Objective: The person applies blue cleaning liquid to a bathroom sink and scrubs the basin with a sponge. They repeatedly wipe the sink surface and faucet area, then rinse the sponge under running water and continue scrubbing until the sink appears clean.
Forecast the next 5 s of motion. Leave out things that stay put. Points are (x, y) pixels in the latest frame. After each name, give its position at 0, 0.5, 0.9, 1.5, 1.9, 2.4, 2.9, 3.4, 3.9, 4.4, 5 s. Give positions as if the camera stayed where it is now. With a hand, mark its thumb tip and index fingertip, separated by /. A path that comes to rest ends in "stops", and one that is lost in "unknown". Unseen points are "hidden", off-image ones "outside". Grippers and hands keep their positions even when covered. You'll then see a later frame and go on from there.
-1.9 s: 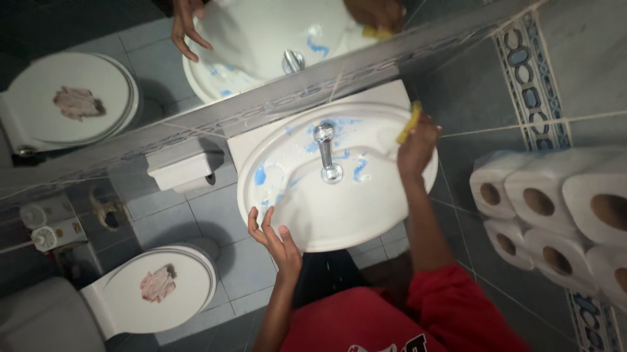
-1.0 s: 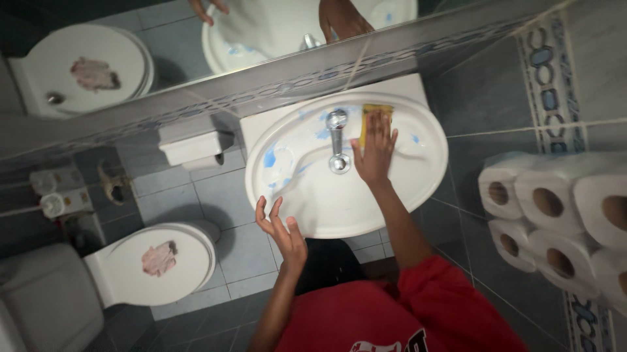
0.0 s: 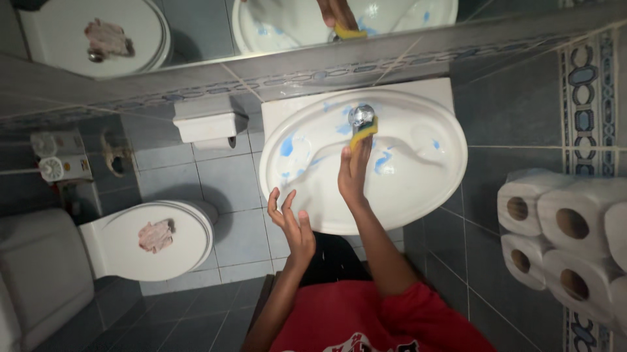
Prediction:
yellow and green sponge: (363, 133) (368, 131) (360, 138) (360, 156) (351, 138) (370, 141) (351, 164) (358, 158) (362, 149) (317, 140) (296, 182)
left hand: (302, 212)/(294, 194) (300, 213)/(292, 195) (298, 216)/(289, 195) (293, 223)/(274, 203) (290, 222)/(272, 203) (290, 222)/(273, 203) (293, 225)/(276, 205) (291, 228)/(274, 209) (296, 222)/(278, 205) (290, 218)/(273, 202) (288, 214)/(270, 200)
right hand: (349, 146)/(368, 129) (360, 137)/(368, 125) (343, 158)/(362, 140) (364, 147)/(362, 146) (340, 158)/(348, 139) (364, 145)/(371, 141) (369, 151)/(350, 160) (379, 144)/(360, 141) (361, 157)/(367, 143) (295, 159)/(311, 129) (294, 187)/(286, 176)

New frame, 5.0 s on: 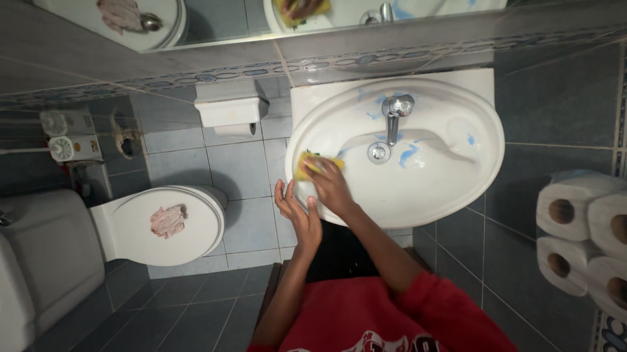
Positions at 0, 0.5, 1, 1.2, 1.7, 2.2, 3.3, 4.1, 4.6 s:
yellow and green sponge: (317, 165) (311, 168) (358, 147) (327, 177) (413, 133) (413, 145) (399, 173) (389, 168) (320, 188)
left hand: (310, 197)/(292, 181) (310, 198)/(292, 182) (308, 203)/(292, 187) (310, 201)/(294, 185) (318, 199)/(301, 181) (324, 195)/(307, 177) (320, 198)/(301, 181) (286, 195)/(285, 184) (280, 197)/(288, 188)
right hand: (315, 170)/(309, 158) (311, 183)/(300, 166) (353, 167)/(356, 146) (328, 183)/(330, 162) (373, 138)/(396, 128) (405, 150)/(427, 150) (387, 194)/(384, 170) (388, 185)/(386, 167) (324, 197)/(325, 183)

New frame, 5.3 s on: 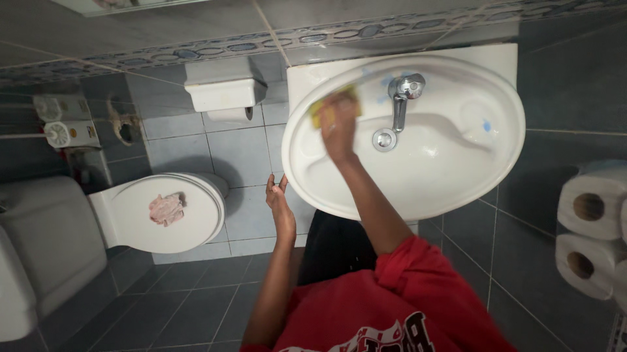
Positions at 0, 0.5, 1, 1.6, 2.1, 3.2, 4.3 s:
yellow and green sponge: (334, 107) (355, 84) (343, 70) (359, 64) (470, 60) (409, 70) (392, 72)
left hand: (275, 187)/(287, 177) (276, 185)/(288, 176) (277, 185)/(288, 175) (254, 188)/(261, 171) (282, 190)/(290, 173) (395, 120)/(398, 129) (399, 120)/(401, 129)
right hand: (326, 112)/(328, 106) (360, 77)/(364, 76) (332, 94)/(334, 75) (354, 74)/(351, 69) (467, 65)/(467, 55) (419, 96)/(411, 79) (420, 123)/(399, 78)

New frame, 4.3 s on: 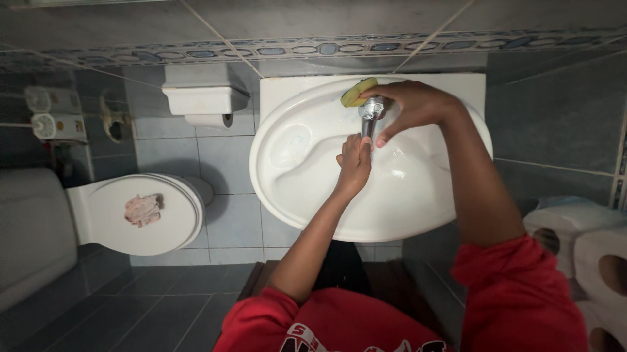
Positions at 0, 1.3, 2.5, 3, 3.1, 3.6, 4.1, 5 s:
yellow and green sponge: (359, 92) (363, 107) hidden hidden hidden (376, 103) (371, 99) (362, 92)
left hand: (365, 140)/(369, 149) (365, 140)/(371, 149) (366, 143)/(369, 130) (364, 143)/(365, 131) (363, 143)/(364, 131) (359, 141)/(363, 129) (359, 136)/(366, 140) (338, 168)/(341, 165)
right hand: (382, 144)/(366, 99) (359, 89)/(361, 108) (378, 102)/(378, 98) unknown

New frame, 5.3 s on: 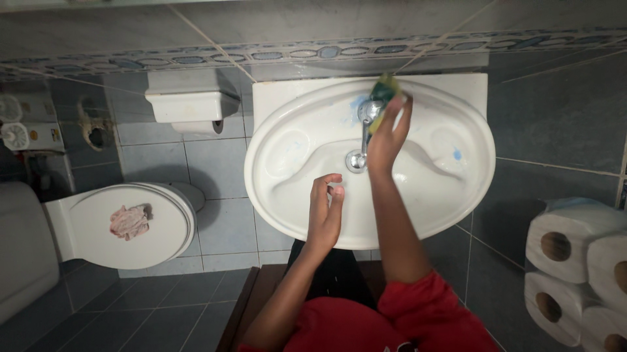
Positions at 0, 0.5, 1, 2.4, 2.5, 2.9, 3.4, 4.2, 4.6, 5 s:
yellow and green sponge: (383, 99) (384, 96) (425, 150) (440, 127) (454, 143) (446, 184) (338, 220) (401, 118) (430, 114) (424, 107)
left hand: (340, 187)/(340, 177) (340, 192)/(333, 172) (325, 205)/(318, 185) (326, 211)/(306, 179) (313, 207)/(301, 179) (300, 209)/(296, 185) (319, 211)/(308, 195) (311, 213)/(298, 189) (319, 216)/(299, 182) (322, 215)/(298, 182)
right hand: (395, 107)/(392, 93) (396, 96)/(394, 84) (425, 151)/(435, 138) (413, 150)/(440, 123) (422, 162)/(449, 137) (443, 184)/(448, 174) (332, 238)/(342, 222) (382, 144)/(396, 115) (411, 138)/(428, 113) (435, 109)/(440, 87)

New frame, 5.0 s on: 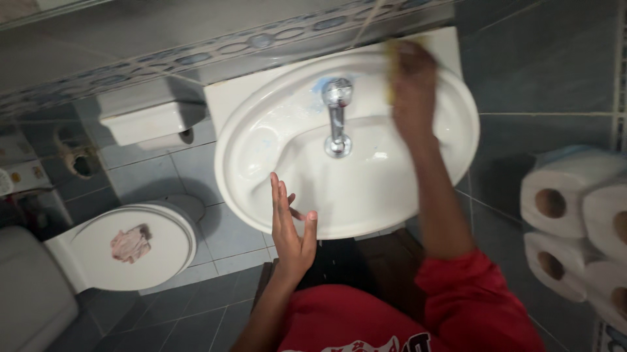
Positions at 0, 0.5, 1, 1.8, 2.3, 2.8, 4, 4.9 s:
yellow and green sponge: (402, 68) (445, 80) (429, 187) (296, 212) (355, 146) (353, 152) (298, 161) (259, 166)
left hand: (311, 209)/(279, 179) (315, 206)/(290, 176) (293, 215)/(261, 189) (250, 243)/(218, 217) (269, 242)/(230, 218) (276, 238)/(238, 214) (269, 232)/(243, 209) (251, 237)/(228, 207)
right hand: (414, 69)/(416, 43) (450, 88)/(461, 67) (423, 195)/(427, 175) (308, 221)/(303, 205) (349, 164)/(351, 135) (339, 174)/(349, 144) (298, 158)/(308, 153) (265, 173)/(260, 150)

